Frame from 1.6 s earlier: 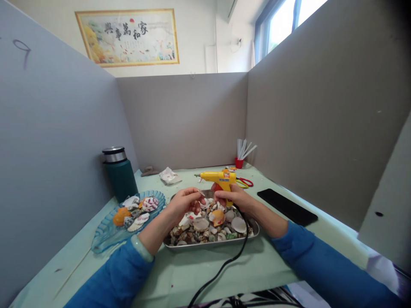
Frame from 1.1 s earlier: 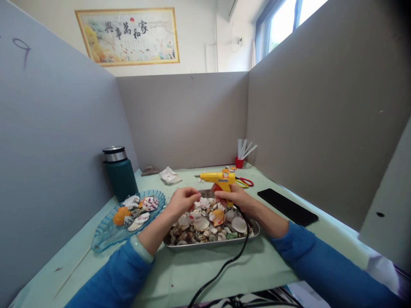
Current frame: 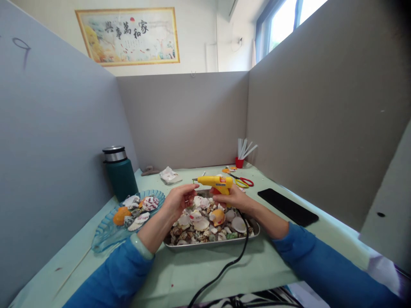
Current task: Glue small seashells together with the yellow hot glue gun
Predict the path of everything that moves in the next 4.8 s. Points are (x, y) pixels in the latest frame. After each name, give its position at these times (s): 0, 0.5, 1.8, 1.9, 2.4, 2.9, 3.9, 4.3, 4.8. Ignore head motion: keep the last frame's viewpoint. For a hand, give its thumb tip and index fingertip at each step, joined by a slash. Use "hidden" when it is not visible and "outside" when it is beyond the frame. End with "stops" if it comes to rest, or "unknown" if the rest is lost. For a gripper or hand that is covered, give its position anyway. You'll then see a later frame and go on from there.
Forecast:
yellow hot glue gun: (219, 183) (224, 177) (226, 174) (226, 174) (219, 183) stops
tiny pale seashell: (196, 185) (187, 179) hidden hidden (211, 200) (214, 199) (194, 185) stops
left hand: (196, 185)/(199, 186) (189, 182)/(189, 184) (199, 215)/(200, 217) (198, 215)/(199, 218) (213, 203)/(209, 204) (215, 201)/(214, 199) (195, 185)/(193, 187) stops
right hand: (213, 197)/(211, 193) (216, 188)/(216, 188) (218, 185)/(218, 186) (218, 185)/(218, 187) (213, 196)/(213, 195) stops

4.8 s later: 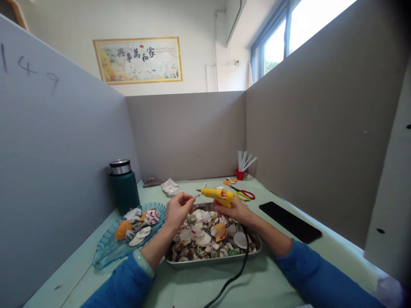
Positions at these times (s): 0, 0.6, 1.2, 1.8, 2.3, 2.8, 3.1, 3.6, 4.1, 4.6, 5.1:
yellow hot glue gun: (221, 196) (221, 196) (221, 195) (221, 195) (222, 196) (222, 195) (223, 195) (222, 195) (222, 198) (217, 202) (215, 208)
right hand: (215, 208)/(214, 206) (215, 207)/(214, 206) (215, 206)/(214, 204) (215, 207)/(215, 206) (215, 207)/(215, 206) (216, 206)/(215, 206) (216, 207)/(216, 205) (216, 206)/(216, 205) (216, 209)/(215, 208) (214, 210)/(218, 211) (214, 217)/(217, 213)

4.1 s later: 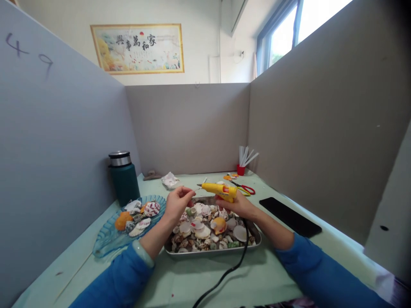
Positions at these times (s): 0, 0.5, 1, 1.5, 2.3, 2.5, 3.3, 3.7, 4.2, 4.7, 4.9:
yellow hot glue gun: (223, 192) (218, 196) (215, 201) (214, 202) stops
right hand: (216, 202)/(215, 201) (215, 204)/(219, 204) (214, 210)/(217, 207) (218, 209)/(215, 206) (219, 207)/(215, 203) (218, 208)/(215, 205) stops

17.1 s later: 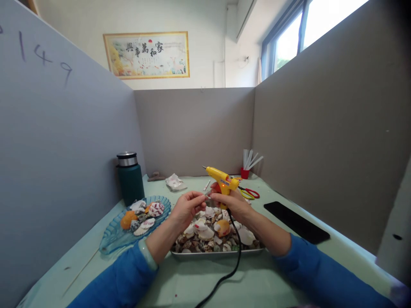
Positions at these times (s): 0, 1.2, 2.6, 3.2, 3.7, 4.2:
yellow hot glue gun: (223, 180) (227, 182) (219, 188) (223, 186) (214, 203) (214, 204)
tiny pale seashell: (208, 197) hidden (212, 200) (205, 197) (199, 192) (202, 194)
small greenish seashell: hidden (195, 210) (208, 204) (202, 200) (196, 192) (198, 194)
left hand: (206, 197)/(204, 197) (196, 215)/(196, 210) (211, 211)/(209, 204) (207, 204)/(204, 198) (202, 194)/(198, 192) (204, 196)/(201, 194)
right hand: (212, 194)/(212, 188) (219, 194)/(219, 190) (213, 202)/(213, 198) (218, 195)/(220, 193) (218, 216)/(218, 201) (220, 219)/(222, 205)

